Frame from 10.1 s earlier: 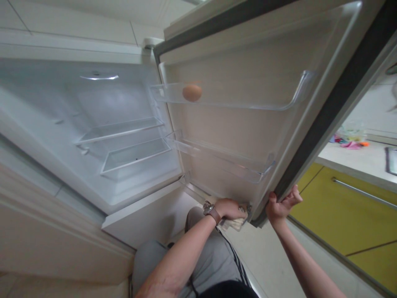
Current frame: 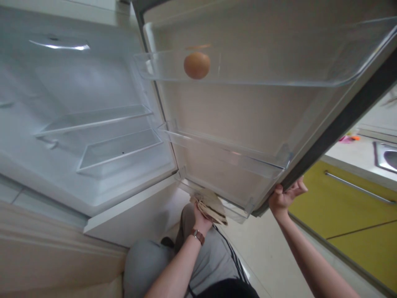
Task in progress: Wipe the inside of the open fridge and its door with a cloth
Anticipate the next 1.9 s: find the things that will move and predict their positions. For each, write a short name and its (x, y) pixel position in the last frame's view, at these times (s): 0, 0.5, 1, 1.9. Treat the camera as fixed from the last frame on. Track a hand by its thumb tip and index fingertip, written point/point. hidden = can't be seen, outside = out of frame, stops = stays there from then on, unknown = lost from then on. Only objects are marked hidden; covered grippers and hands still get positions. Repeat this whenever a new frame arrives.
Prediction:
beige patterned cloth: (210, 206) (242, 234) (173, 194) (245, 212)
white fridge door with clear shelves: (233, 112) (227, 114) (222, 114) (221, 112)
left hand: (200, 198)/(210, 199) (231, 213)/(240, 219) (175, 196)/(180, 192) (271, 238)/(265, 240)

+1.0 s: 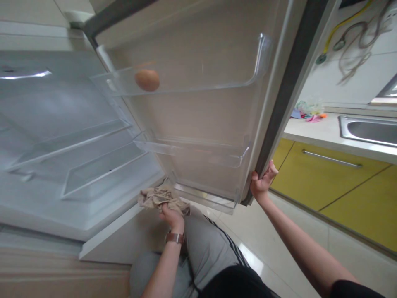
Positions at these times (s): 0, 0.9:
beige patterned cloth: (164, 200) (233, 202)
left hand: (165, 201)/(171, 197) (257, 220)/(252, 223)

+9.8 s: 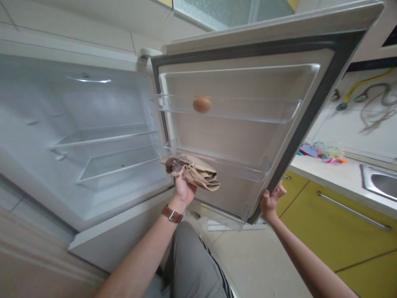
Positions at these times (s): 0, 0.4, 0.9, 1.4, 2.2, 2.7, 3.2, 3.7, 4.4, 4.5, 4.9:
beige patterned cloth: (194, 172) (202, 196) (217, 220) (254, 181) (348, 82) (332, 106) (277, 185) (259, 218) (298, 159) (314, 134) (322, 123)
white fridge door with clear shelves: hidden (226, 140) (225, 136) (217, 140) (216, 142) (217, 142) (216, 139) (214, 137) stops
left hand: (187, 168)/(194, 164) (188, 185)/(199, 180) (201, 216)/(212, 217) (210, 218)/(215, 204) (202, 220)/(214, 204) stops

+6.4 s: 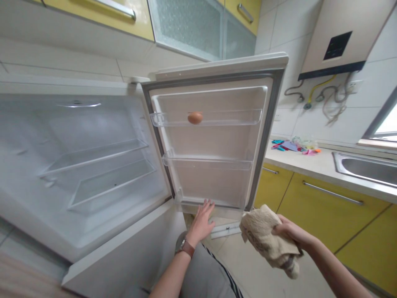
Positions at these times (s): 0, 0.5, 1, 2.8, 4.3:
beige patterned cloth: (269, 238) (238, 240) (238, 255) (167, 149) (118, 179)
white fridge door with clear shelves: (211, 146) (210, 145) (210, 145) (214, 157) (213, 157)
left hand: (213, 223)/(215, 202) (221, 225)/(226, 225) (209, 213)/(219, 220) (189, 144)/(189, 146) (117, 159)/(119, 161)

